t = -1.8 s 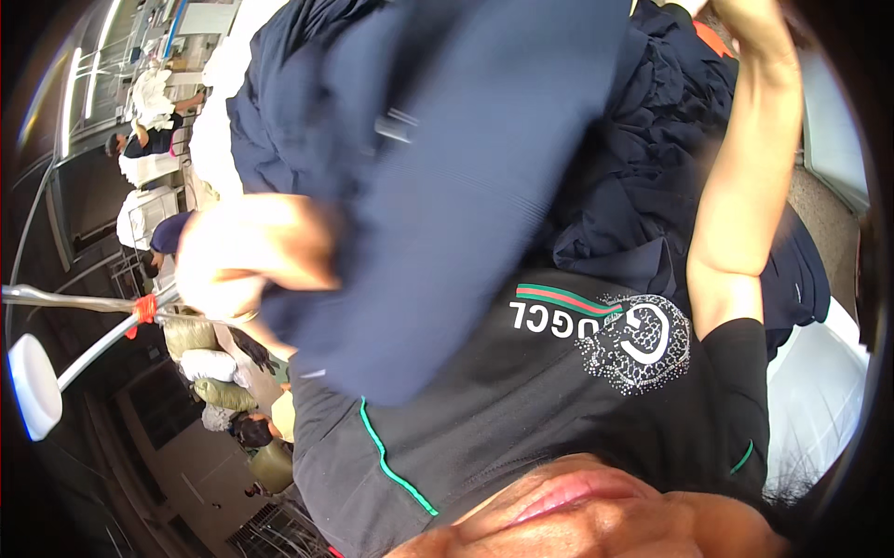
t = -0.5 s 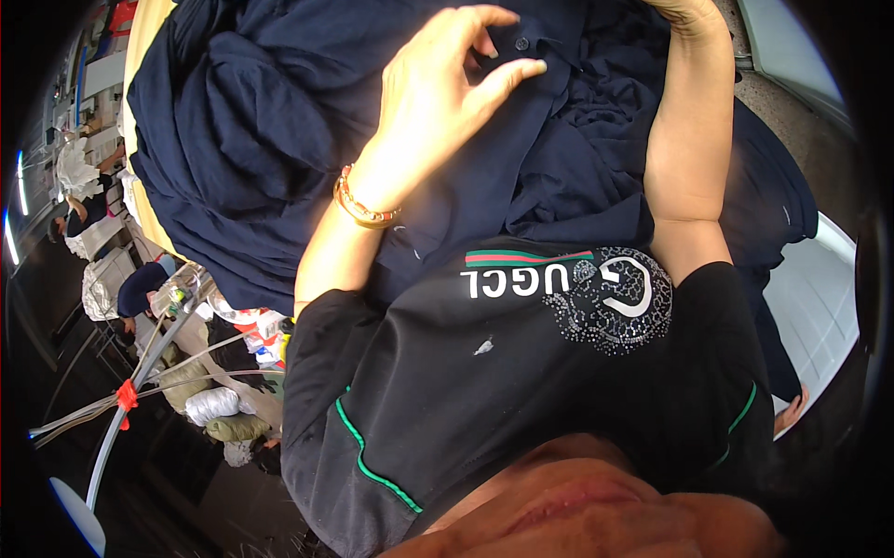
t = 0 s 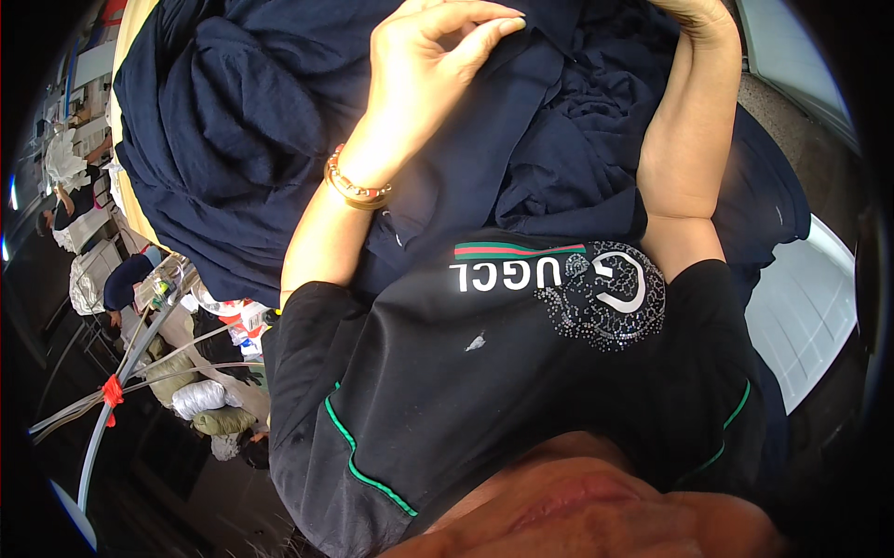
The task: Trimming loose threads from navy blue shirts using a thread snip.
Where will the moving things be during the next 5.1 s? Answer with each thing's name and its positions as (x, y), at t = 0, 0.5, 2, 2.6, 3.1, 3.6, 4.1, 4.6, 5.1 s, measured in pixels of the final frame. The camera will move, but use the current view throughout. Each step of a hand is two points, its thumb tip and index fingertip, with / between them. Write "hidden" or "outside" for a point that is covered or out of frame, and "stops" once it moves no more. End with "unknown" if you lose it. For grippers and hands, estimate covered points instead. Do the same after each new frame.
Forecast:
metal thread snip: hidden (533, 14) hidden hidden hidden hidden outside outside outside
navy blue shirt: (482, 119) (477, 114) (474, 123) (493, 117) (478, 123) (475, 90) (471, 75) (471, 64) (469, 56)
left hand: (506, 29)/(506, 16) (477, 18)/(484, 14) (489, 0)/(489, 1) (520, 46)/(509, 4) (516, 60)/(508, 22) outside outside stops
right hand: outside (547, 19)/(530, 1) (535, 14)/(527, 7) outside outside outside outside outside outside

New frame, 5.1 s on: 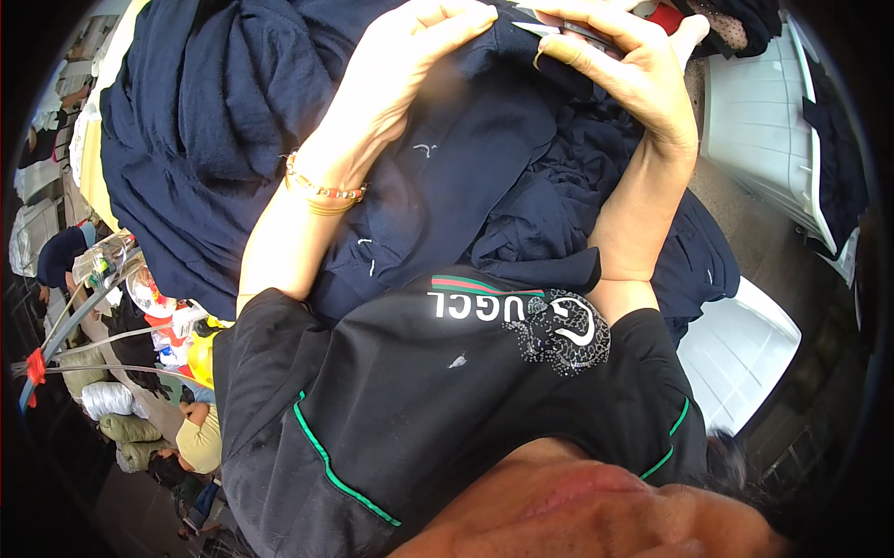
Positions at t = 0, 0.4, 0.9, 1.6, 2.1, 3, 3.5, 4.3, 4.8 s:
metal thread snip: (563, 28) (650, 19) (621, 13) (518, 32) (534, 11) (492, 32) (463, 47) hidden hidden
navy blue shirt: (482, 112) (487, 110) (491, 113) (469, 116) (469, 115) (443, 137) (441, 139) (335, 25) hidden
left hand: (471, 21)/(481, 20) (465, 48)/(476, 35) (454, 66)/(459, 41) (420, 32)/(438, 21) (417, 36)/(439, 25) (365, 52)/(388, 30) (377, 50)/(399, 34) unknown
right hand: (537, 47)/(530, 16) (601, 23)/(604, 11) (590, 25)/(598, 15) (496, 54)/(484, 7) (504, 36)/outside (463, 59)/(452, 3) (446, 61)/(427, 15) outside outside

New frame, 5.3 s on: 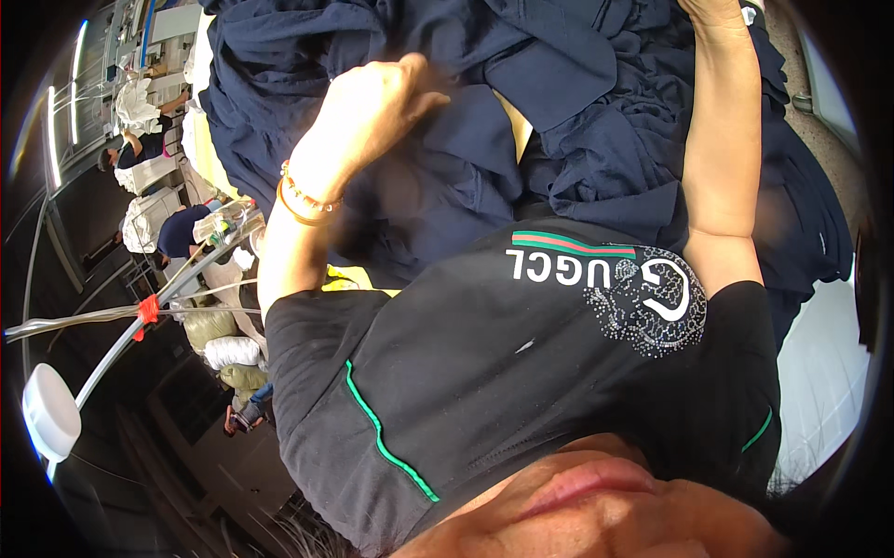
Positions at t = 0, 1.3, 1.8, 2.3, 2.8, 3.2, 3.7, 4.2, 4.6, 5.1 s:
navy blue shirt: (468, 91) (505, 15) (506, 21) (485, 25) (487, 19) (499, 23) (524, 27) (514, 30) (514, 23) (519, 15)
left hand: (443, 102)/(424, 75) outside outside outside outside outside outside outside outside outside

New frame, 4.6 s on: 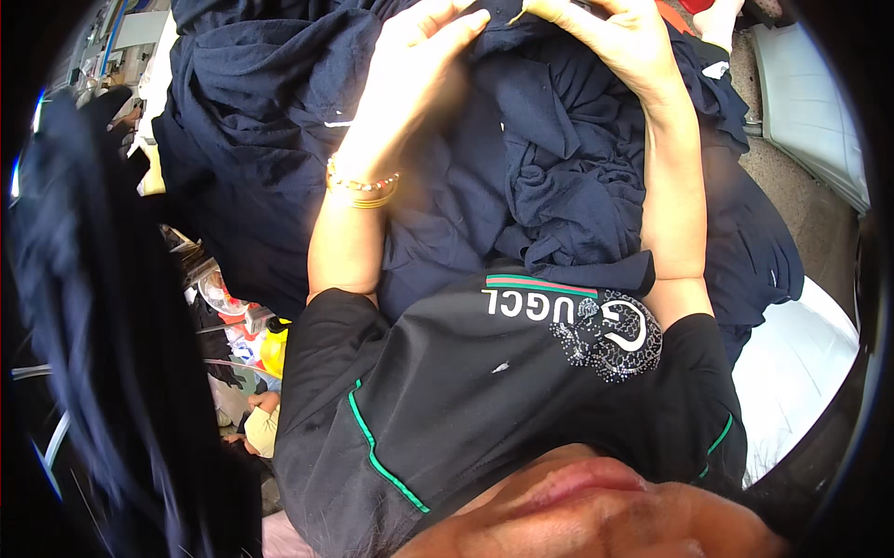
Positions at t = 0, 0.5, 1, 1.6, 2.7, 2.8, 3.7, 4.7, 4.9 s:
metal thread snip: (587, 6) hidden hidden hidden (482, 25) (481, 26) (473, 27) hidden hidden
navy blue shirt: (496, 77) (493, 65) (475, 80) (466, 89) (467, 89) (467, 89) (465, 92) (202, 22) outside
left hand: (481, 21)/(494, 14) (458, 27)/(460, 8) (438, 32)/(450, 25) (415, 39)/(433, 32) (420, 32)/(425, 25) (420, 32)/(425, 25) (424, 34)/(432, 28) unknown
right hand: (528, 12)/outside outside outside (484, 36)/(475, 11) (490, 32)/(485, 9) (491, 33)/(486, 9) (488, 31)/(483, 9) outside outside

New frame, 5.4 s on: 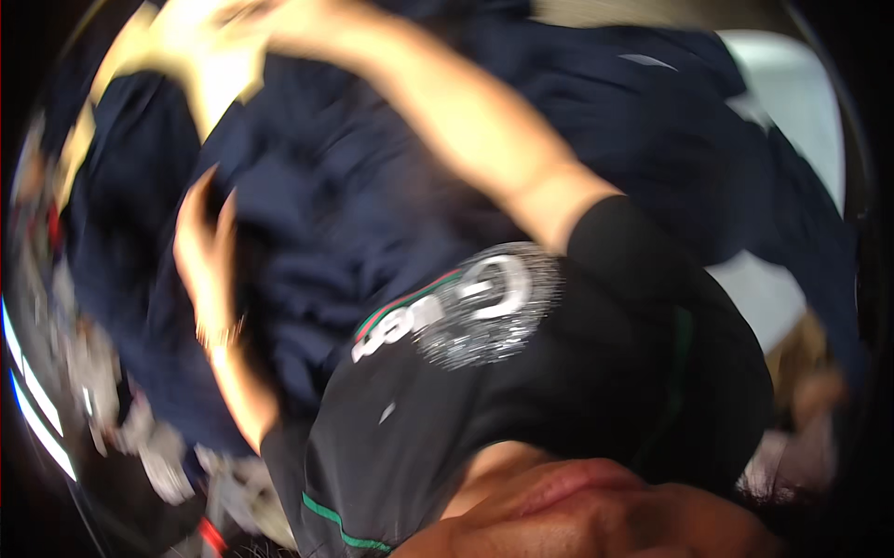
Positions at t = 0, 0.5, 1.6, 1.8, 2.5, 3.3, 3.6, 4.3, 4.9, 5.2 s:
metal thread snip: hidden (241, 162) (238, 176) (234, 173) (241, 143) (239, 56) (220, 116) (224, 119) (223, 119) (216, 115)
navy blue shirt: (314, 174) (322, 198) (324, 199) (322, 196) (321, 195) (302, 149) stops
left hand: (230, 193)/(212, 173) (234, 199)/(223, 191) (223, 202)/(217, 194) (224, 200)/(218, 191) (232, 202)/(206, 194) (179, 192)/(190, 168) (162, 190)/(175, 172) (165, 188)/(180, 177) (167, 182)/(184, 196) (169, 178)/(183, 172)
right hand: (225, 35)/(219, 14) (240, 174)/(218, 166) (242, 178)/(230, 168) (239, 175)/(228, 168) (218, 174)/(211, 154) (229, 94)/(220, 80) (225, 143)/(184, 126) (233, 144)/(194, 130) (231, 147)/(196, 130) (228, 140)/(198, 124)

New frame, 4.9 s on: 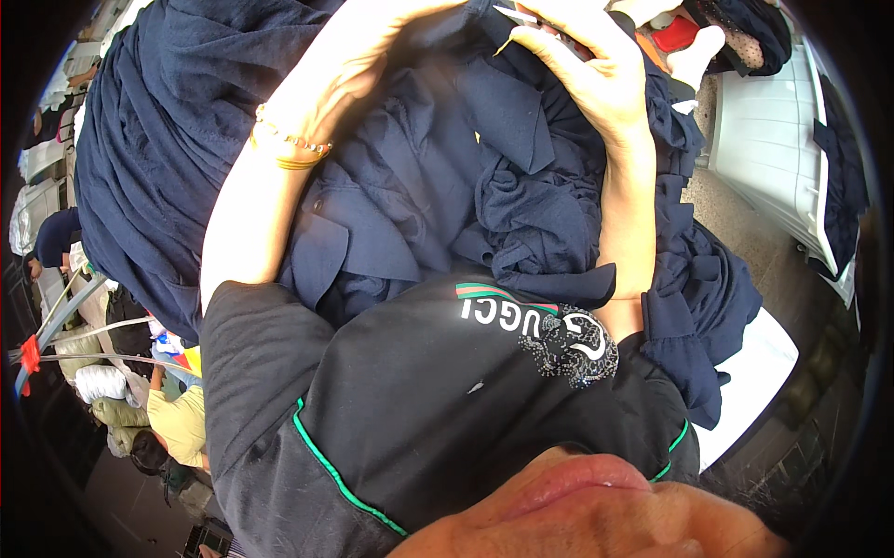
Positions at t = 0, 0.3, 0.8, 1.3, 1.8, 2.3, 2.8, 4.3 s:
metal thread snip: (548, 27) (547, 18) (533, 12) (517, 6) (519, 2) outside outside hidden
navy blue shirt: (454, 84) (454, 86) (447, 64) (434, 76) (430, 82) (445, 72) (423, 70) hidden
left hand: outside/(456, 9) outside outside outside/(452, 0) outside/(450, 1) outside outside unknown
right hand: (516, 41)/outside (521, 35)/outside (578, 14)/(589, 0) (491, 14)/outside (484, 1)/outside outside outside outside

